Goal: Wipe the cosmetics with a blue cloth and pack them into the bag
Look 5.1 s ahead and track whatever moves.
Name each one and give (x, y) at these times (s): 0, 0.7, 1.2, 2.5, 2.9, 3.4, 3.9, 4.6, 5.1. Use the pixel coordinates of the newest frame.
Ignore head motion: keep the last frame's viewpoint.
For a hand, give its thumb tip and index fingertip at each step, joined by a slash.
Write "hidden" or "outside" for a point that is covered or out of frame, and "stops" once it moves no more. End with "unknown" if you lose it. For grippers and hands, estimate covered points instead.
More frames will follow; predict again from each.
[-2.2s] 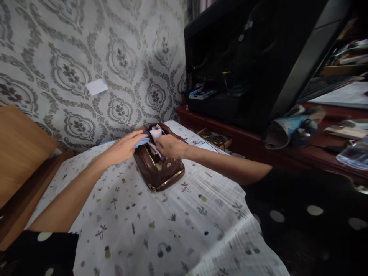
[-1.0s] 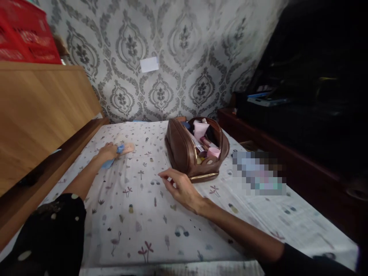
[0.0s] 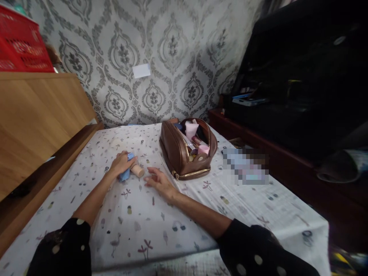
blue cloth: (126, 170) (139, 172) (119, 178) (112, 183) (130, 186) (120, 189) (133, 196) (117, 196) (127, 187)
beige cosmetic tube: (135, 168) (133, 173) (133, 176) (133, 175) (140, 176) (133, 179) (123, 184) (131, 188) (131, 166)
left hand: (136, 156)/(131, 159) (143, 170)/(143, 173) (123, 162)/(122, 166) (117, 164)/(114, 173) (134, 160)/(132, 170) (127, 167)/(125, 174) (140, 171)/(136, 182) (130, 171)/(125, 182) (132, 163)/(136, 165)
right hand: (144, 178)/(144, 169) (142, 183)/(143, 179) (142, 182)/(142, 174) (142, 175)/(145, 174) (142, 182)/(140, 172) (141, 182)/(143, 174) (142, 187)/(139, 181) (138, 190)/(140, 185) (138, 183)/(136, 171)

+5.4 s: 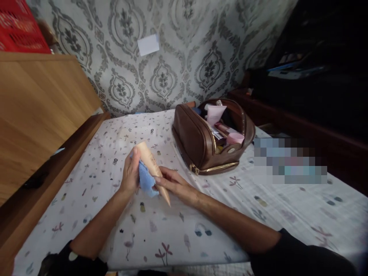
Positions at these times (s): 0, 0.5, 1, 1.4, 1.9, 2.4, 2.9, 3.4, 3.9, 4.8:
blue cloth: (147, 180) (134, 182) (133, 182) (133, 182) (129, 183) (130, 184) (134, 181) (144, 157) (145, 163) (135, 164)
beige cosmetic tube: (152, 169) (151, 166) (153, 166) (153, 167) (156, 175) (156, 183) (155, 179) (163, 169) (162, 170) (153, 176)
left hand: (136, 146)/(147, 159) (138, 152)/(141, 152) (138, 153)/(143, 149) (139, 153)/(138, 157) (136, 156)/(141, 150) (137, 157)/(140, 155) (129, 147)/(138, 151) (146, 158)/(146, 155) (147, 157)/(148, 156) (144, 154)/(149, 155)
right hand: (153, 178)/(150, 179) (152, 179)/(159, 178) (156, 178)/(160, 168) (157, 179)/(161, 168) (156, 170)/(155, 181) (153, 182)/(152, 180) (155, 175)/(150, 178) (160, 162)/(159, 169) (159, 166)/(157, 171) (153, 178)/(149, 182)

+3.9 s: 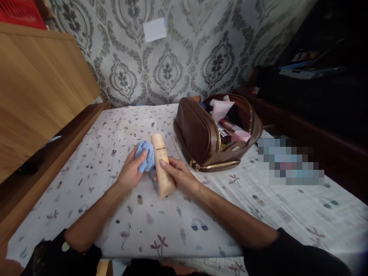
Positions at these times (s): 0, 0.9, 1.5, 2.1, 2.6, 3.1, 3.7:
blue cloth: (145, 156) (135, 156) (137, 158) (143, 161) (145, 162) (138, 159) (139, 161)
beige cosmetic tube: (163, 164) (153, 169) (152, 163) (154, 159) (154, 158) (151, 165) (153, 175)
right hand: (160, 160)/(157, 165) (153, 171)/(148, 175) (157, 160)/(148, 172) (149, 176)/(155, 166) (152, 179)/(157, 148) (151, 177)/(153, 150) (160, 161)/(157, 154)

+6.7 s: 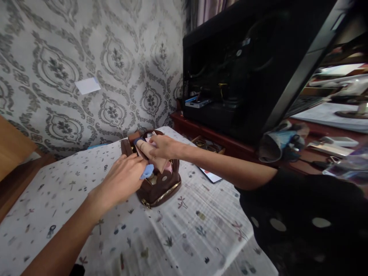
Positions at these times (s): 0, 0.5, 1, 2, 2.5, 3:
blue cloth: (147, 172) (147, 170) (146, 169) (118, 169) hidden hidden
left hand: (135, 174)/(146, 171) (135, 174)/(145, 169) (136, 173)/(145, 168) (123, 158)/(122, 151) unknown

